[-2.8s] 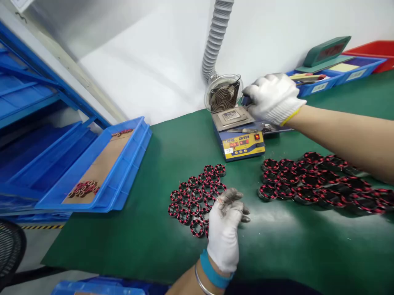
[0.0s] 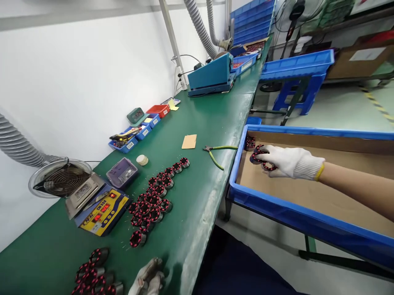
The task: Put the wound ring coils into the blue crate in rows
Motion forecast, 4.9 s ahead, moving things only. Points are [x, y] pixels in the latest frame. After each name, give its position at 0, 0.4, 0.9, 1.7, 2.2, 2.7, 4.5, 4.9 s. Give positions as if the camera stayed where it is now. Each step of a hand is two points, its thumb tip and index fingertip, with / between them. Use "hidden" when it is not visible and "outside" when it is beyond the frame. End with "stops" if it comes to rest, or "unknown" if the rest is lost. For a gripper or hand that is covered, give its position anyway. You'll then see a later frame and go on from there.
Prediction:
handful of red wound ring coils: [262, 157] [253, 157] [252, 155] [246, 162] stops
handful of red wound ring coils: [177, 168] [177, 168] [177, 168] [177, 168] [177, 168] [177, 168] [257, 185] [252, 182]
right hand: [264, 170]/[253, 160] [257, 168]/[248, 154] [253, 164]/[259, 157] [263, 179]/[266, 177] [271, 195]/[272, 193] [233, 172]/[239, 171] [257, 185]/[261, 186] [253, 185]/[256, 188]

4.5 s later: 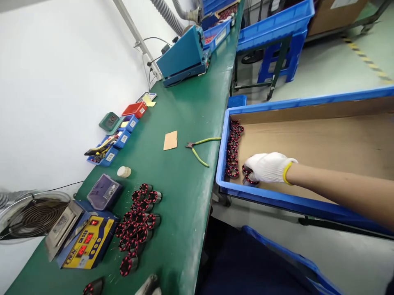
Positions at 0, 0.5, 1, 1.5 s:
handful of red wound ring coils: [249, 174] [243, 171] [245, 165] hidden
right hand: [248, 175]/[252, 174] [243, 175]/[248, 177] [251, 160]/[248, 151] [178, 202]/[173, 182]

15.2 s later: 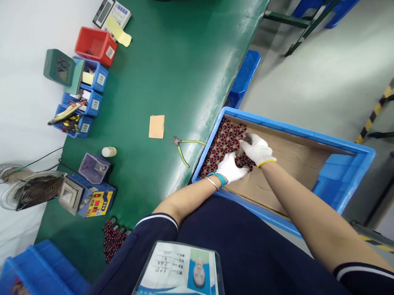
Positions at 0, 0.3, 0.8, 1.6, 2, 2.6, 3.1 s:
large bunch of red wound ring coils: [244, 159] [244, 161] [239, 177] [246, 181] [243, 180] [228, 174] [233, 167]
left hand: [250, 169]/[238, 155] [243, 170]/[238, 157] [241, 184]/[237, 178] [239, 183]/[237, 176] [222, 178]/[218, 173] [210, 184]/[203, 178] [202, 187]/[198, 181]
right hand: [241, 141]/[245, 135] [249, 163]/[250, 149] [227, 164]/[227, 160] [247, 183]/[251, 180] [251, 186]/[256, 183] [228, 185]/[227, 176] [242, 170]/[242, 166]

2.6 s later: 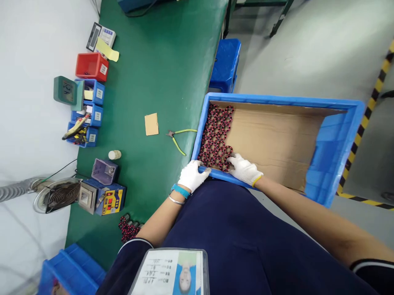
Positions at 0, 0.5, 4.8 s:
large bunch of red wound ring coils: [228, 159] [231, 152] hidden
left hand: [209, 169]/[203, 165] [201, 172]/[197, 168] unknown
right hand: [229, 169]/[227, 161] [239, 152]/[240, 149] unknown

